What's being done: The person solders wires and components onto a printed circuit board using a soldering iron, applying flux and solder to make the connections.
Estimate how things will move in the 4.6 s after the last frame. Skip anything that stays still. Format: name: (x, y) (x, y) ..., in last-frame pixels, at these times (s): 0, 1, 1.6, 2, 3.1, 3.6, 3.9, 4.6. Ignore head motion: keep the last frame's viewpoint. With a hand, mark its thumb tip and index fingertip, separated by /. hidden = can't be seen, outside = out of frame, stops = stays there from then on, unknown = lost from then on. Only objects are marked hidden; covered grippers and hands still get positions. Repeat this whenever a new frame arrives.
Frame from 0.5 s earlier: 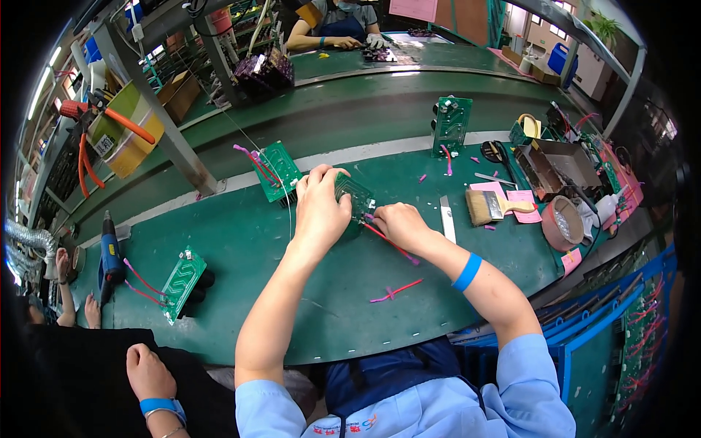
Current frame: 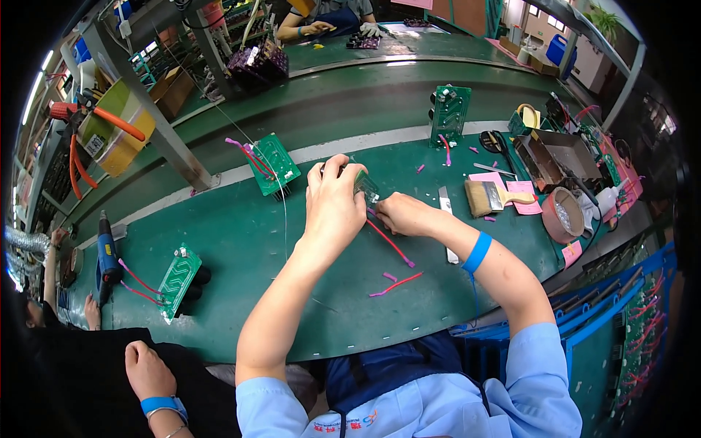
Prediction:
green circuit board with two red wires: (360, 192) (359, 197) (354, 205) (353, 206) (335, 214) (333, 216) (335, 214) (337, 221)
left hand: (355, 195)/(358, 172) (358, 204)/(364, 182) (351, 218)/(358, 197) (351, 214)/(356, 193) (325, 230)/(324, 209) unknown
right hand: (380, 215)/(384, 219) (377, 218)/(381, 227) (374, 211)/(372, 220) (371, 212)/(374, 216) (355, 211)/(357, 222) (356, 214)/(357, 221) (364, 215)/(358, 221) (365, 226)/(362, 231)

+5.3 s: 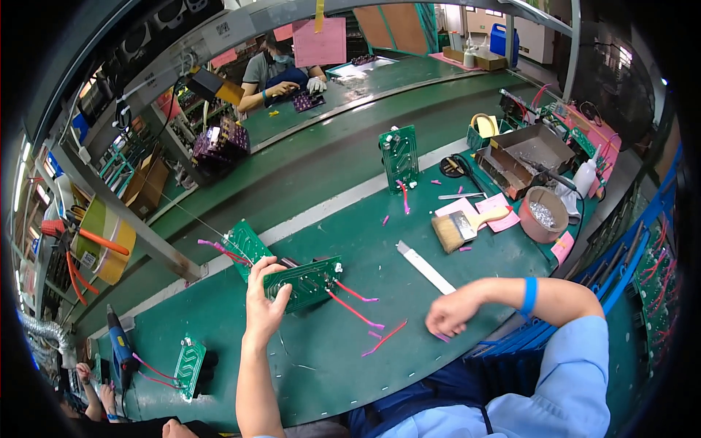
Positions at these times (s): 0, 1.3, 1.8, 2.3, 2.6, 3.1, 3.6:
green circuit board with two red wires: (303, 284) (300, 257) (300, 247) (308, 247) (297, 265) (297, 269) (296, 255)
small purple wire sleeve: (441, 337) (413, 317) stops
white utility knife: (427, 269) (401, 280) stops
left hand: (290, 288)/(284, 269) (281, 249)/(278, 234) (281, 234)/(277, 226) (292, 234)/(281, 228) (274, 264)/(268, 252) (272, 271)/(267, 260) (260, 244)/(261, 244)
right hand: (439, 331)/(441, 337) (363, 257)/(350, 254) (361, 225)/(356, 230) (371, 221)/(370, 226) (352, 251)/(348, 237) (364, 304)/(343, 291) (555, 196)/(548, 199)

